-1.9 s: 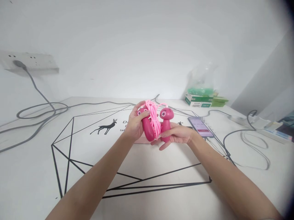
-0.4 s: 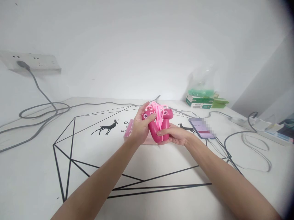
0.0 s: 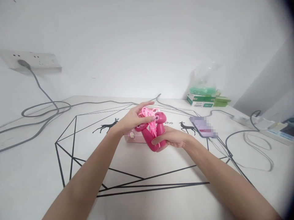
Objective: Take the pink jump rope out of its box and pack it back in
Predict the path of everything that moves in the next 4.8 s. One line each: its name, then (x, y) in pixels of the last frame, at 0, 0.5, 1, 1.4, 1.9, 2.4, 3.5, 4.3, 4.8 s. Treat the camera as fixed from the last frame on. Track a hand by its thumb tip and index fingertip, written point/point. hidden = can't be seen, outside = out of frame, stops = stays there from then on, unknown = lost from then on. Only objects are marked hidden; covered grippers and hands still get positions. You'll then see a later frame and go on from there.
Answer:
pink jump rope: (153, 128) (153, 128) (155, 132) (153, 126) (149, 117) (155, 121) (172, 122) (174, 126) (177, 123)
clear plastic box with pink end: (140, 135) (140, 135) (140, 135) (140, 135) (140, 135) (140, 135) (141, 131) (144, 130) (146, 131)
left hand: (153, 117)/(153, 103) (155, 119)/(150, 116) (160, 125)/(156, 115) (156, 117)/(147, 114) (149, 109)/(139, 112) (154, 114)/(146, 117) (157, 124)/(155, 116) (161, 145)/(161, 142) (161, 146)/(163, 137)
right hand: (153, 144)/(148, 136) (154, 142)/(148, 135) (158, 147)/(152, 141) (156, 131)/(151, 130) (169, 109)/(155, 112) (170, 112)/(167, 112) (179, 116)/(180, 116) (182, 120)/(182, 119) (187, 118)/(187, 118)

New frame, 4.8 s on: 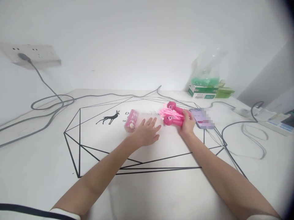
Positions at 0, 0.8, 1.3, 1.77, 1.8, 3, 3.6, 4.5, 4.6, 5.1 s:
pink jump rope: (175, 115) (168, 120) (163, 121) (159, 121) (159, 122) (158, 122) (155, 122) (154, 123) stops
left hand: (158, 135)/(160, 128) (155, 134)/(155, 118) (154, 136)/(156, 120) (155, 136)/(157, 120) (155, 136)/(157, 120) (154, 137)/(155, 114) (153, 132)/(154, 121) stops
right hand: (184, 110)/(184, 110) (174, 112)/(175, 112) (168, 114)/(167, 114) (164, 116)/(162, 114) (163, 116)/(162, 114) (159, 130)/(158, 117) (158, 127)/(159, 114) (156, 129)/(156, 115) stops

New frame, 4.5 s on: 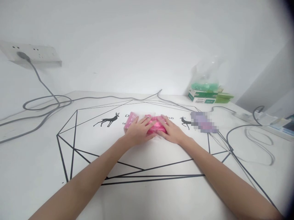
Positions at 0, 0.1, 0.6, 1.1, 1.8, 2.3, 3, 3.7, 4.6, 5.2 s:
pink jump rope: (156, 125) (156, 125) (155, 125) (154, 125) (150, 124) (148, 124) (147, 124) (145, 124) stops
right hand: (158, 132)/(158, 117) (159, 133)/(159, 117) (158, 133)/(160, 117) (158, 133)/(159, 118) (155, 132)/(156, 117) (158, 129)/(159, 118) (159, 132)/(157, 120) (159, 131)/(155, 130) (157, 131)/(151, 128) (155, 131)/(148, 125)

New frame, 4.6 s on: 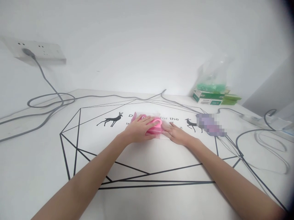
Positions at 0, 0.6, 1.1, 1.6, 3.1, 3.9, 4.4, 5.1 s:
left hand: (158, 136)/(160, 123) (159, 136)/(160, 122) (158, 136)/(159, 122) (158, 136)/(160, 122) (162, 129)/(161, 120) stops
right hand: (163, 133)/(156, 129) (160, 133)/(153, 126) (160, 132)/(155, 123) (161, 131)/(155, 123) (164, 128)/(162, 118) (163, 125)/(159, 115) (160, 120)/(156, 116) (164, 127)/(160, 118)

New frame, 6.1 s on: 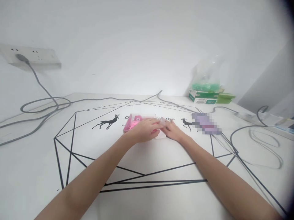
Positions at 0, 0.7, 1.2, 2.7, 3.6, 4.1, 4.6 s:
pink jump rope: (140, 125) (140, 126) (141, 127) (144, 126) (145, 126) (147, 125) (150, 124)
clear plastic box with pink end: (141, 126) (141, 126) (141, 127) (144, 127) (144, 127) (147, 127) (151, 125)
left hand: (157, 131)/(164, 128) (159, 130)/(159, 129) (156, 129)/(158, 121) (147, 135)/(145, 118) (144, 130)/(145, 121) (146, 141)/(144, 126) unknown
right hand: (160, 127)/(155, 124) (159, 128)/(155, 122) (159, 128)/(156, 122) (150, 133)/(148, 119) (156, 131)/(149, 125) (152, 139)/(148, 129) (160, 133)/(154, 130)

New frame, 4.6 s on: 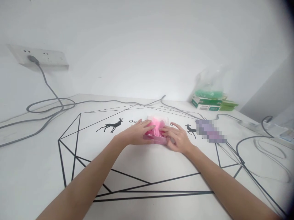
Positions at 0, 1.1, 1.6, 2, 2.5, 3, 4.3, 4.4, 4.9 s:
right hand: (167, 139)/(160, 135) (165, 137)/(161, 128) (171, 131)/(167, 125) (175, 134)/(172, 130) (174, 135)/(172, 131) (176, 132)/(173, 128) (170, 137)/(164, 135) (170, 136)/(164, 131) (170, 134)/(164, 130)

